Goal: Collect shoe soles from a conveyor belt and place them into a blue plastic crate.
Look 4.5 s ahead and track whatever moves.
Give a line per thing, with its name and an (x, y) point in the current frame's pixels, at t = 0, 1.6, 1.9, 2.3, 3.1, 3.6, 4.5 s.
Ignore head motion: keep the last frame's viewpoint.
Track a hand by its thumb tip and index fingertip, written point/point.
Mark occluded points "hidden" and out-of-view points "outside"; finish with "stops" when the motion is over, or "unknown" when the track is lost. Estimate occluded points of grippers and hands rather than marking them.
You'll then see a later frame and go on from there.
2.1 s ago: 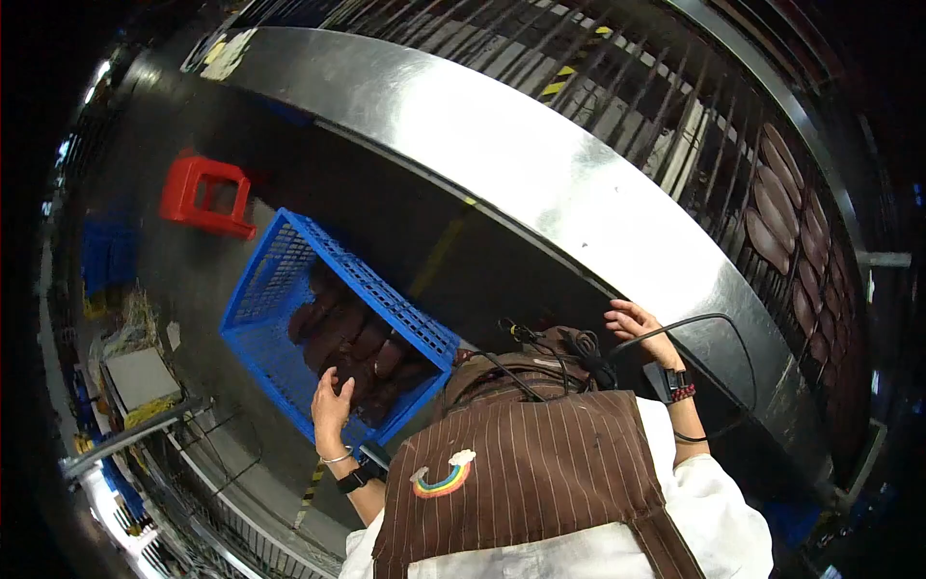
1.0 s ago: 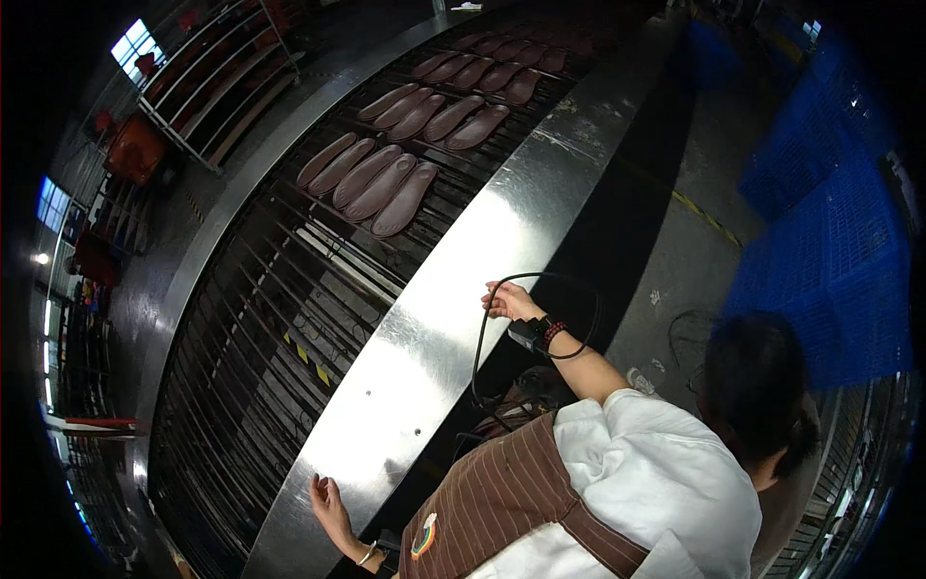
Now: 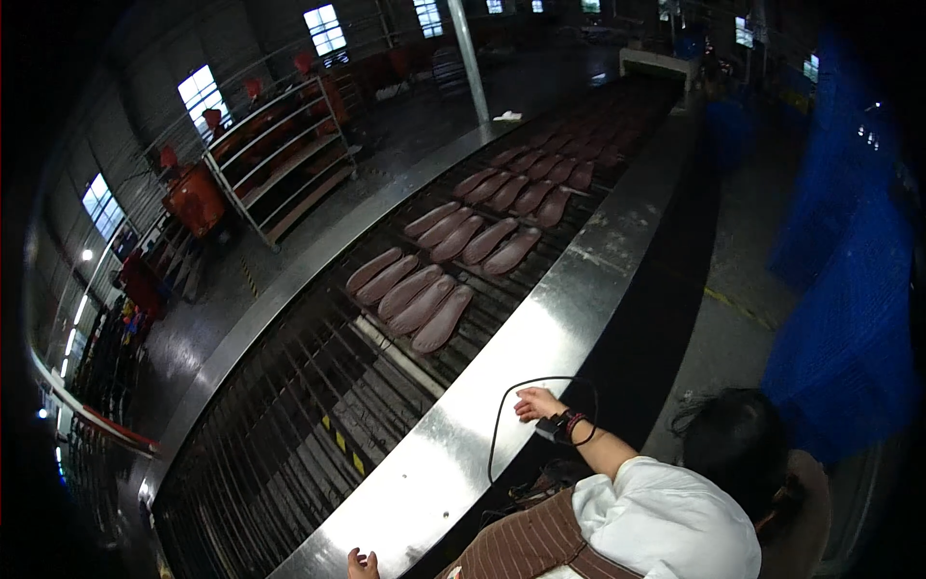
right hand: (519, 393)/(517, 397) (563, 529)/(532, 524) (587, 382)/(563, 388) (561, 247)/(529, 256) (563, 468)/(557, 458) (582, 402)/(577, 414) (560, 292)/(561, 293)

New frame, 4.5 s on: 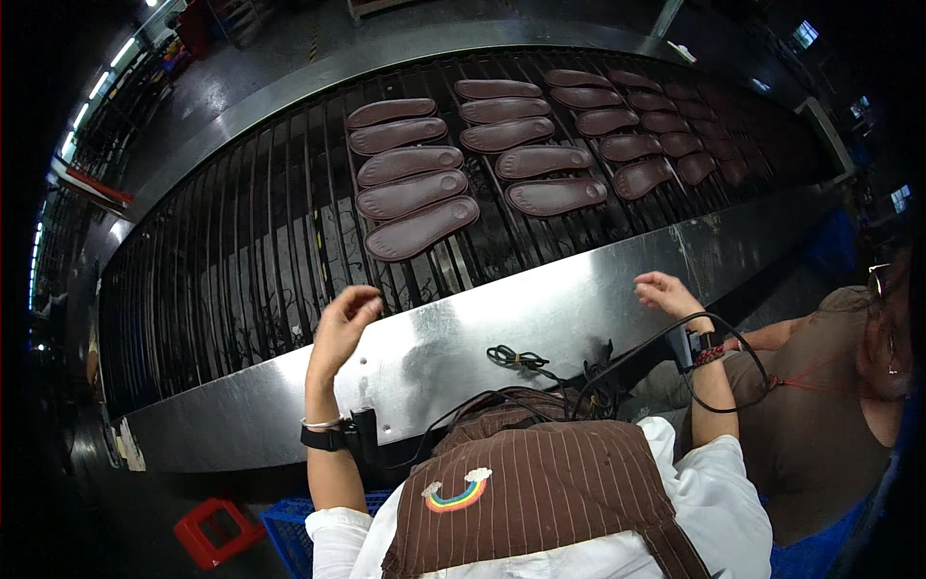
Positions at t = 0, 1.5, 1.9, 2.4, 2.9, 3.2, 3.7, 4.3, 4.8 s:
stack of brown shoe soles: (422, 229) (402, 199) (406, 177) (382, 148) (370, 119) (373, 116) (371, 175) hidden hidden
stack of brown shoe soles: (556, 195) (539, 140) (522, 135) (505, 111) (488, 82) (489, 77) (577, 70) (644, 113) (586, 197)
left hand: (378, 302)/(377, 293) (386, 201)/(387, 211) (393, 174)/(391, 186) (377, 147)/(382, 167) (363, 113)/(363, 126) (368, 107)/(369, 119) (347, 204)/(356, 197) unknown
right hand: (641, 287)/(638, 284) (544, 150)/(543, 153) (523, 146)/(522, 150) (499, 118)/(502, 135) (484, 86)/(483, 104) (493, 85)/(486, 97) (581, 122)/(584, 104) (643, 114)/(617, 114) (605, 192)/(589, 162)

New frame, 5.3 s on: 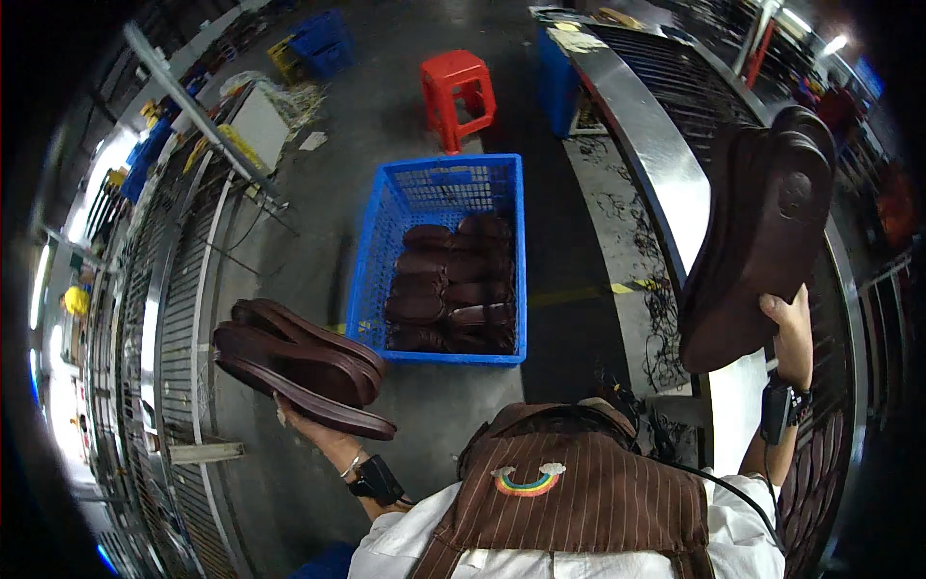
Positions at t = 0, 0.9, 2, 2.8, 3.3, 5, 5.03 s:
stack of brown shoe soles: (755, 239) (481, 173) (467, 166) hidden hidden hidden hidden
right hand: (764, 297)/(765, 258) (497, 183)/(503, 176) (523, 177)/(519, 174) (819, 366)/(822, 341) (856, 385)/(848, 373) (843, 294)/(833, 290) (843, 298)/(834, 294)

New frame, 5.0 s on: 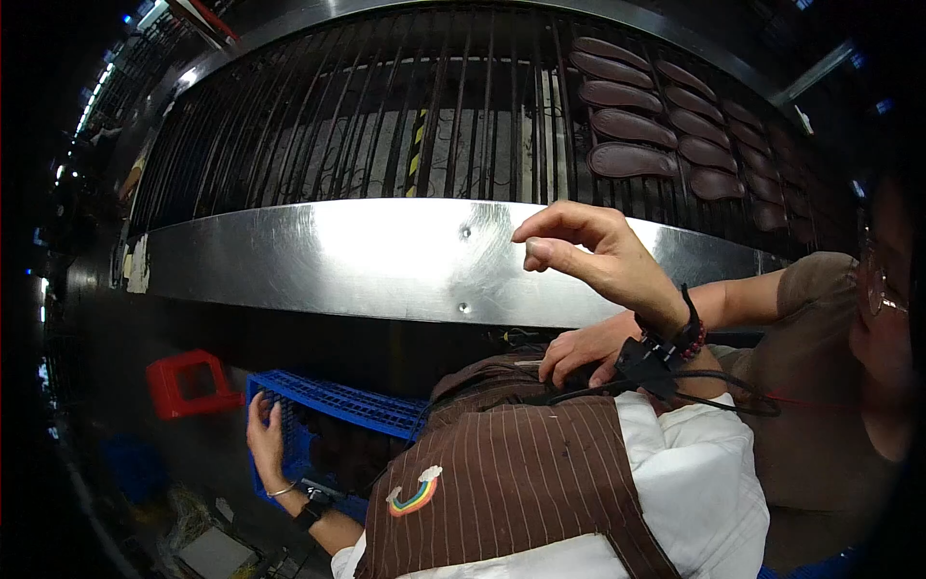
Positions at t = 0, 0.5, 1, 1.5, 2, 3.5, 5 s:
left hand: (279, 405)/(265, 392) (202, 417)/(190, 394) (177, 400)/(166, 370) (269, 391)/(259, 369) (279, 390)/(268, 370) (193, 392)/(191, 384) (394, 132)/(396, 125)
right hand: (538, 241)/(521, 235) (574, 347)/(561, 323) (562, 385)/(548, 361) (548, 369)/(543, 349) (520, 310)/(512, 292) (465, 209)/(450, 220) (634, 180)/(629, 169)

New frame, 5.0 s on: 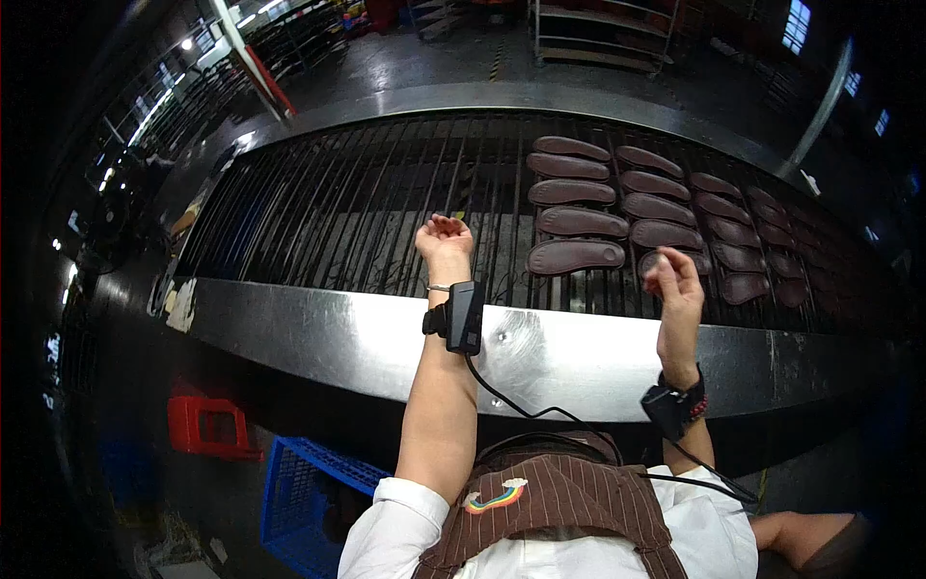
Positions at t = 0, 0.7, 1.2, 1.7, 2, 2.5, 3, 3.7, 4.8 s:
stack of brown shoe soles: (576, 258) (576, 258) (576, 258) (577, 243) (571, 235) (582, 198) (570, 183) (570, 132) (588, 125)
stack of brown shoe soles: (674, 265) (674, 265) (674, 265) (670, 257) (671, 230) (673, 221) (658, 199) (647, 129) (623, 142)
left hand: (433, 226)/(435, 218) (493, 197)/(496, 194) (470, 288)/(477, 291) (544, 288)/(524, 272) (536, 259)/(535, 266) (532, 227)/(530, 234) (534, 216)/(528, 222) (534, 159)/(530, 166) (553, 135)/(542, 141)
right hand: (657, 270)/(652, 259) (600, 321)/(596, 258) (683, 278)/(675, 281) (662, 267)/(660, 277) (655, 252)/(657, 254) (659, 240)/(661, 241) (648, 214)/(652, 217) (641, 158)/(658, 153) (621, 158)/(633, 159)

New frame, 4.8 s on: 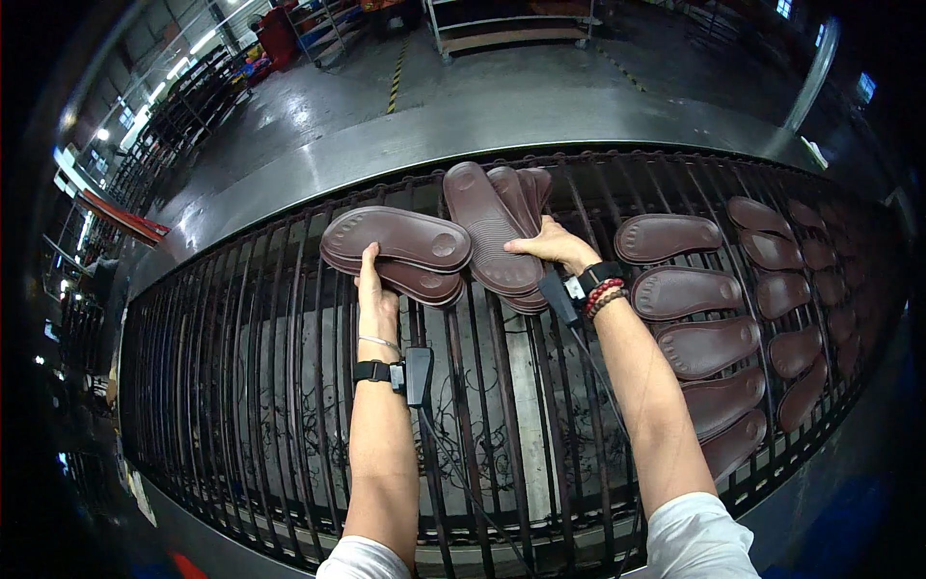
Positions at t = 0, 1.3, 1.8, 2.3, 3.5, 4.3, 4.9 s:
stack of brown shoe soles: (396, 249) outside outside outside hidden outside outside
stack of brown shoe soles: (499, 232) outside outside outside hidden outside outside
left hand: (378, 244)/(376, 244) outside outside outside unknown
right hand: (512, 248)/(544, 222) outside/(525, 575) outside outside unknown

